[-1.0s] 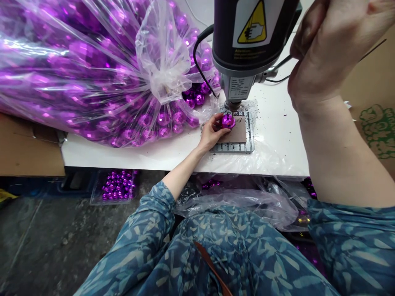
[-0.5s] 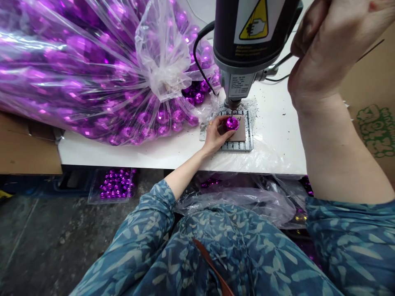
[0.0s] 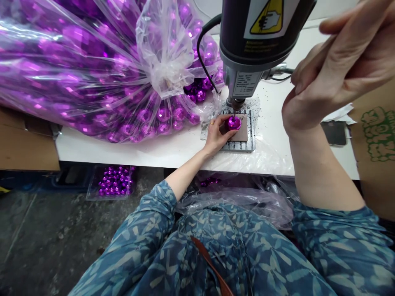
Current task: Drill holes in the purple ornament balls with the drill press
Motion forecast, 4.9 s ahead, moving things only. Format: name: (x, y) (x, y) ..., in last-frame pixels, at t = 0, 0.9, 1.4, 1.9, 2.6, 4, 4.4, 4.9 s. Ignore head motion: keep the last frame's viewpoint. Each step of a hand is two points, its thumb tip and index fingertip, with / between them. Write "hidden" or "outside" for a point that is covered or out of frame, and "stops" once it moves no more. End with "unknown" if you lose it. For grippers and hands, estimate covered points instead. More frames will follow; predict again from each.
purple faceted ornament ball: (234, 123) (234, 123) (222, 175) hidden hidden hidden hidden hidden
purple faceted ornament ball: hidden hidden hidden hidden (211, 101) (234, 124) stops
metal drill press feed lever: (289, 72) hidden hidden (297, 53) (298, 53) hidden (286, 74) (285, 76)
left hand: (238, 130)/(231, 118) (238, 130)/(232, 118) (228, 189)/(230, 174) (208, 86)/(209, 86) (209, 95)/(208, 94) (237, 133)/(231, 117) stops

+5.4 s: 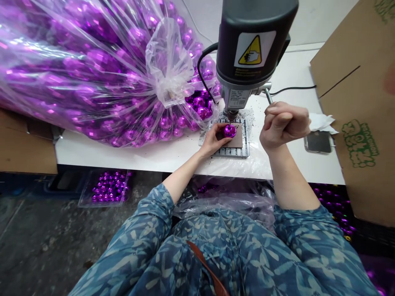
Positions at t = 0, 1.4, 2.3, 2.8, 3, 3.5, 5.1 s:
purple faceted ornament ball: hidden (211, 120) (220, 124) (226, 128) (228, 131) (230, 131) hidden
metal drill press feed lever: (270, 98) (276, 81) (275, 82) (275, 82) (275, 82) (271, 90) hidden
left hand: (233, 139)/(227, 125) (201, 112)/(215, 116) (221, 126)/(216, 118) (229, 135)/(222, 122) (232, 139)/(225, 124) (235, 137)/(228, 125) (214, 115)/(218, 114)
right hand: (291, 111)/(271, 108) (345, 1)/(300, 32) (333, 16)/(295, 34) (329, 19)/(294, 40) (331, 22)/(295, 39) (320, 54)/(286, 55) unknown

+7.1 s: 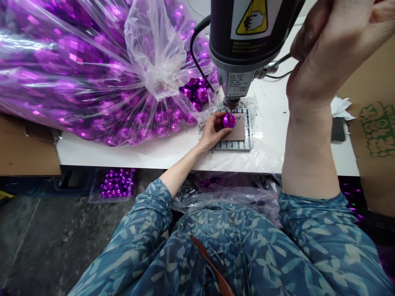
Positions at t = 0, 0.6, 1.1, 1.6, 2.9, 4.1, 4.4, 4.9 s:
metal drill press feed lever: (285, 58) (285, 59) (278, 72) (277, 77) hidden (285, 59) (286, 59) (281, 69)
left hand: (232, 130)/(225, 115) (235, 132)/(228, 116) (234, 130)/(228, 116) (234, 129)/(228, 116) (212, 92)/(207, 86) (224, 120)/(221, 109) (231, 126)/(225, 114) (236, 131)/(229, 117)

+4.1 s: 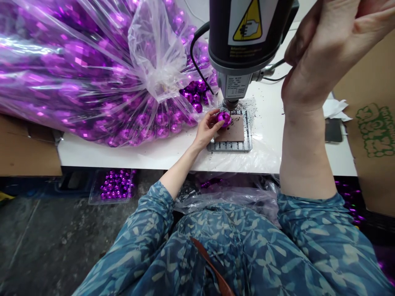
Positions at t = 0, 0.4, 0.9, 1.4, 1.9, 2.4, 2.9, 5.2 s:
purple faceted ornament ball: (224, 119) (228, 123) (230, 124) (230, 124) (230, 123) (225, 151) hidden hidden
metal drill press feed lever: (280, 62) (280, 62) (275, 72) (273, 78) (273, 80) (276, 72) (280, 62) (279, 65)
left hand: (223, 121)/(221, 110) (230, 127)/(224, 115) (234, 131)/(228, 119) (234, 131)/(227, 119) (234, 131)/(227, 119) (232, 159)/(227, 146) (203, 110)/(206, 106) (234, 131)/(227, 118)

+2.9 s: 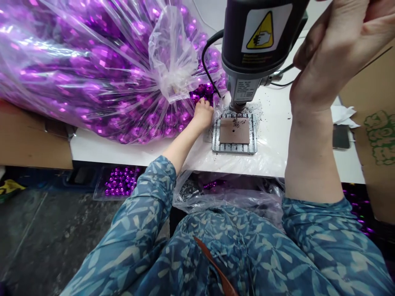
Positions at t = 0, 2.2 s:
left hand: (210, 112)/(213, 109) (239, 133)/(233, 120)
right hand: outside outside/(311, 23)

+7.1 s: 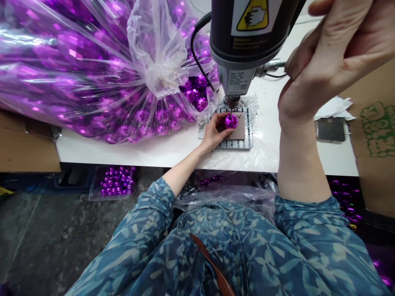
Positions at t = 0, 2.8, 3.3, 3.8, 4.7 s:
purple faceted ornament ball: hidden (222, 115) (229, 121) stops
metal drill press feed lever: (281, 65) (285, 56) (284, 59) (282, 63) (277, 76)
left hand: (236, 130)/(229, 115) (224, 120)/(216, 109) (231, 130)/(225, 114) (234, 130)/(229, 114) (234, 130)/(229, 115)
right hand: outside/(312, 4) outside unknown

